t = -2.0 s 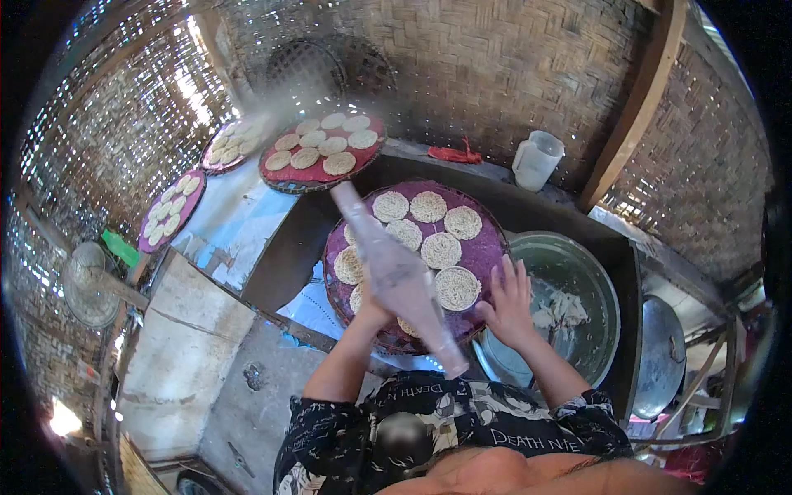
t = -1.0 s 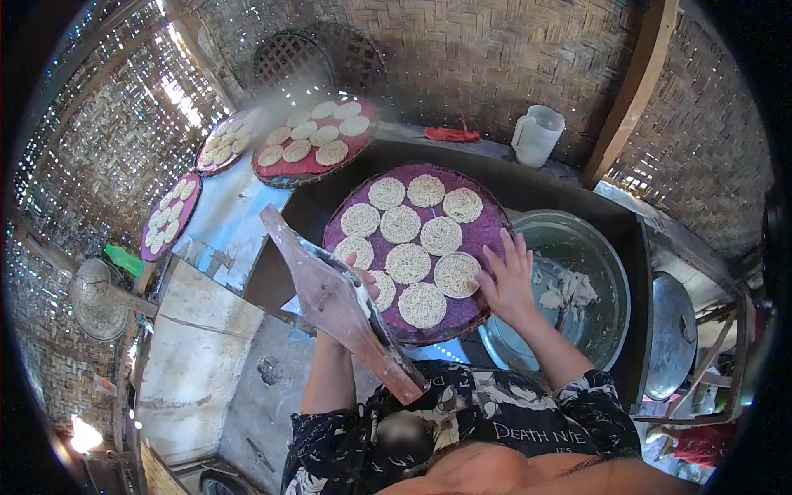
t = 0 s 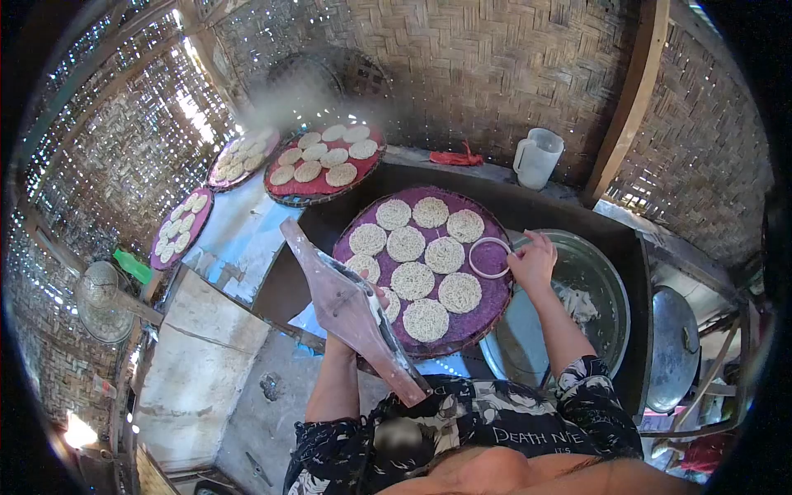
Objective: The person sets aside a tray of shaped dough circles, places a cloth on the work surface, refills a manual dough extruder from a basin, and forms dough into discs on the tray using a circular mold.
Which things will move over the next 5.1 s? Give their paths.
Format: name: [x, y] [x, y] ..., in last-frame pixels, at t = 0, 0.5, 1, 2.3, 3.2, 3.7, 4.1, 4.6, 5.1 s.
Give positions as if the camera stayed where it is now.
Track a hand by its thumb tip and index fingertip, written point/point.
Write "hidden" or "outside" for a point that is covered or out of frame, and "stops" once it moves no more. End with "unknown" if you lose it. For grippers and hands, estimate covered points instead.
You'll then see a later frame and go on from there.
wooden extruder plunger with handle: [346, 309] [344, 312] [345, 318] [615, 355] [543, 293] [531, 293] [525, 310] [542, 316] [544, 317]
extruder barrel with wooden handle: [374, 309] [373, 312] [372, 316] [530, 307] [462, 293] [450, 296] [447, 309] [517, 288] [559, 296]
circular ring mold: [490, 257] [471, 306] stops
long wooden spatula: [546, 375] [546, 375] [546, 375] [546, 375] [554, 350] [549, 361] [527, 344] [639, 303] [651, 276]
lump of white dough: [575, 303] [575, 303] [575, 303] [575, 303] [575, 303] [569, 310] [511, 303] [595, 282] [578, 289]
left hand: [368, 291]/[371, 297] [362, 297]/[363, 275] [367, 301]/[370, 292] [521, 320]/[522, 305] [494, 296]/[488, 277] [497, 302]/[484, 283] [490, 313]/[480, 295] [525, 283]/[524, 272] [555, 267]/[565, 267]
right hand: [514, 258]/[517, 259] [521, 253]/[524, 257] [504, 296]/[501, 300] [653, 324]/[668, 294] [561, 338]/[565, 336] [552, 342]/[553, 342] [516, 332]/[522, 332] [647, 315]/[643, 302] [629, 307]/[632, 299]

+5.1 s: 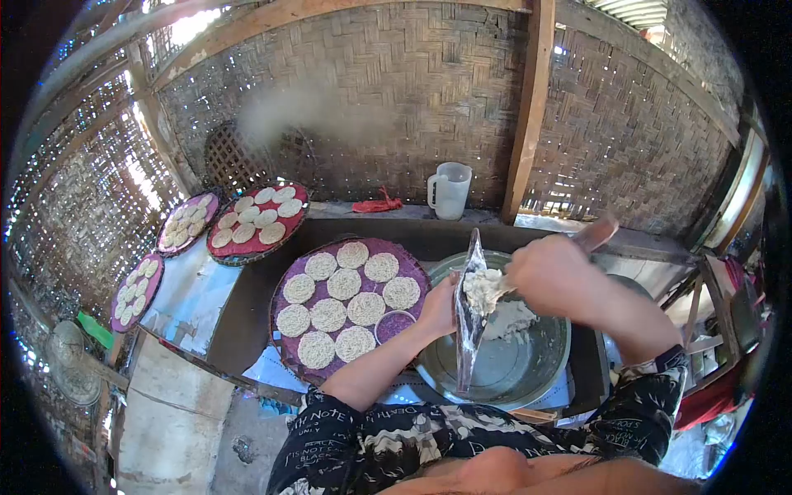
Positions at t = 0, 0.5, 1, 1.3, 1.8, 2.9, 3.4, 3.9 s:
wooden extruder plunger with handle: [464, 325] [469, 328] [462, 328] [470, 329] [458, 333] [464, 334] [462, 341] [468, 314]
extruder barrel with wooden handle: [471, 303] [456, 298] [447, 299] [456, 297] [441, 293] [439, 289] [448, 297] [444, 284]
long wooden spatula: [551, 260] [548, 246] [543, 246] [541, 253] [535, 248] [536, 252] [530, 258] [510, 295]
lump of white dough: [483, 291] [465, 283] [455, 279] [463, 279] [450, 276] [443, 273] [453, 281] [447, 267]
left hand: [461, 278]/[473, 277] [454, 284]/[457, 272] [457, 286]/[458, 273] [461, 293]/[456, 277] [449, 282]/[451, 269] [438, 276]/[450, 271] [447, 281]/[458, 278] [441, 266]/[449, 257]
right hand: [529, 291]/[530, 284] [550, 258]/[554, 255] [548, 259]/[554, 253] [539, 263]/[543, 256] [538, 257]/[540, 249] [537, 263]/[539, 255] [506, 283]/[507, 276] [512, 299]/[516, 294]

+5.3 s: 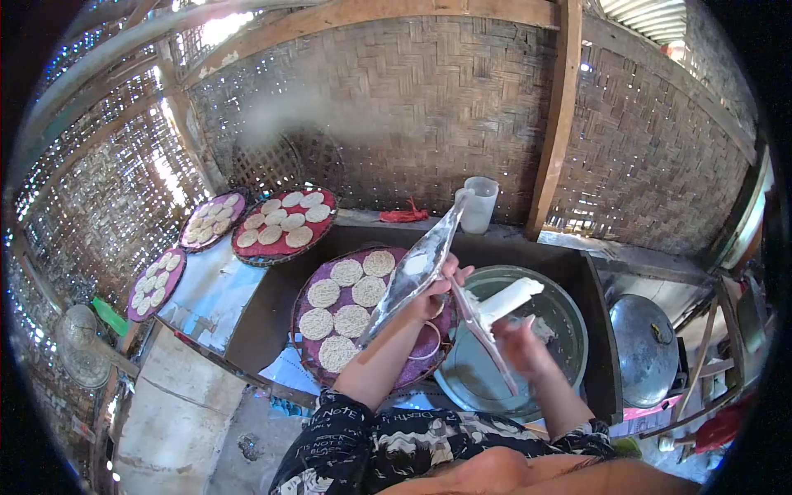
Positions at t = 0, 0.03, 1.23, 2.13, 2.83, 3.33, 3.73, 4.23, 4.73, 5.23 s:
wooden extruder plunger with handle: [485, 322] [487, 326] [453, 309] [426, 306] [422, 302] [411, 294] [416, 308] [417, 311] [505, 309] [479, 349]
extruder barrel with wooden handle: [416, 270] [416, 270] [419, 324] [384, 326] [408, 328] [401, 316] [408, 324] [409, 325] [492, 322] [470, 362]
circular ring mold: [422, 340] [422, 340] [422, 340] [422, 340] [422, 340] [422, 340] [422, 340] [422, 340] [421, 340] [346, 319]
left hand: [452, 289]/[446, 277] [453, 292]/[447, 279] [432, 345]/[431, 322] [358, 303]/[384, 251] [346, 263]/[367, 267] [338, 250]/[358, 259] [351, 265]/[369, 276] [348, 266]/[369, 276] [419, 365]/[422, 310] [357, 349]/[321, 293]
right hand: [530, 315]/[493, 321] [526, 314]/[476, 327] [461, 348]/[474, 290] [474, 326]/[436, 344] [459, 307]/[461, 335] [440, 301]/[445, 323] [450, 316]/[460, 337] [449, 325]/[456, 334] [515, 345]/[514, 343] [485, 376]/[503, 370]

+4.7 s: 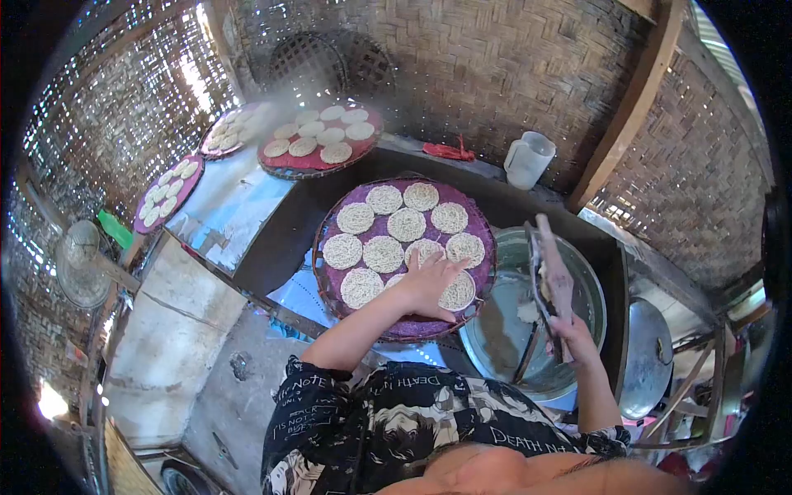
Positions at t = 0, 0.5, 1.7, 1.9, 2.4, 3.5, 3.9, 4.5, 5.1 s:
wooden extruder plunger with handle: [557, 282] [509, 313] [501, 350] [501, 350] hidden hidden hidden hidden hidden
extruder barrel with wooden handle: [538, 291] [496, 324] [487, 350] [487, 350] hidden hidden hidden hidden hidden
circular ring mold: [454, 290] [387, 255] hidden hidden [338, 307] stops
left hand: [451, 318]/[466, 259] [395, 293]/[364, 221] [322, 261]/[320, 253] [323, 263]/[317, 251] [315, 247]/[315, 240] [314, 260]/[316, 247] [321, 234]/[326, 229] [355, 193]/[357, 188] [357, 184]/[358, 182]
right hand: [553, 321]/[549, 317] [507, 342]/[523, 339] [488, 284]/[494, 267] [489, 284]/[497, 266] [485, 278]/[494, 269] [466, 291]/[485, 274] [472, 284]/[483, 274] [475, 290]/[479, 276] [473, 289]/[482, 267]

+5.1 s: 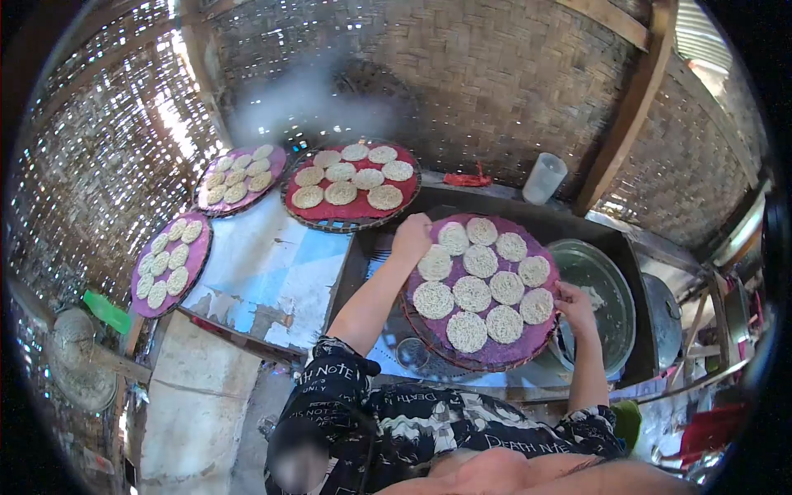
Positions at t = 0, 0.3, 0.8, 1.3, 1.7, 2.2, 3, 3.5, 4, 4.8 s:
purple cloth with dough discs: [483, 288] [490, 276] [337, 273] [272, 274] [266, 277] stops
bright pink round cloth: [222, 324] [222, 324] [222, 324] [222, 324] [222, 324] [222, 324] [237, 339] [209, 401] [247, 398] [223, 334]
left hand: [430, 230]/[429, 228] [431, 213]/[431, 210] [237, 235]/[235, 231] [187, 275]/[187, 275] [162, 311]/[159, 309] [248, 327]/[238, 327] [206, 341]/[205, 340] [174, 408]/[173, 406] [199, 373]/[190, 368] [262, 303]/[256, 296]
right hand: [557, 305]/[557, 285] [567, 284]/[564, 259] [432, 244]/[414, 216] [327, 230]/[312, 216] [335, 241]/[324, 220] [404, 304]/[401, 281] [387, 343]/[388, 321] [438, 356]/[430, 333] [451, 375]/[437, 356] [415, 382]/[408, 361]

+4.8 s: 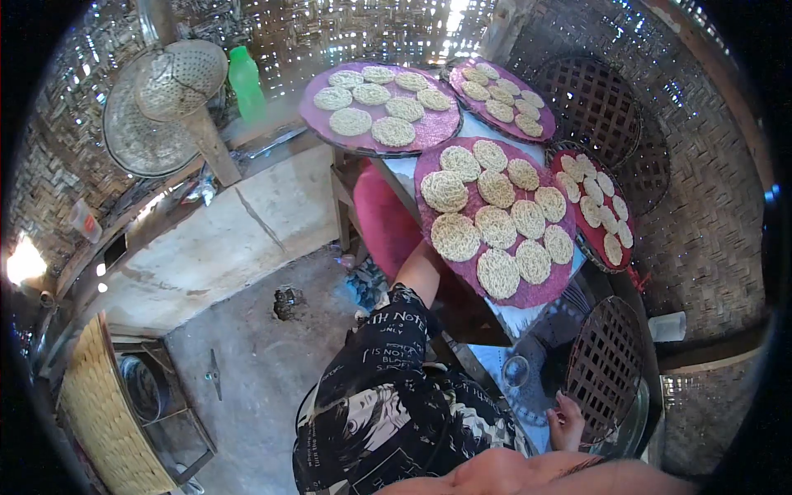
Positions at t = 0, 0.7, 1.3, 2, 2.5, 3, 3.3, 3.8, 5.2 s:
bright pink round cloth: [386, 220] [373, 208] [373, 208] [373, 208] [377, 205] [377, 198] [368, 202] stops
plain purple round cloth: hidden hidden hidden [427, 295] [421, 290] [423, 290] [453, 310] [609, 360] [617, 392]
left hand: [443, 224]/[440, 212] [470, 247]/[477, 231] [482, 248]/[492, 236] [400, 303]/[389, 284] [377, 227]/[369, 217] [385, 224]/[382, 210] [381, 221]/[388, 224] [390, 290]/[391, 297] [512, 392]/[512, 387]
right hand: [550, 415]/[560, 395] [527, 409]/[534, 390] [520, 409]/[527, 390] [509, 410]/[515, 390] [421, 351]/[418, 331] [426, 362]/[416, 340] [530, 368]/[537, 336] [649, 406]/[666, 391] [558, 476]/[561, 469]

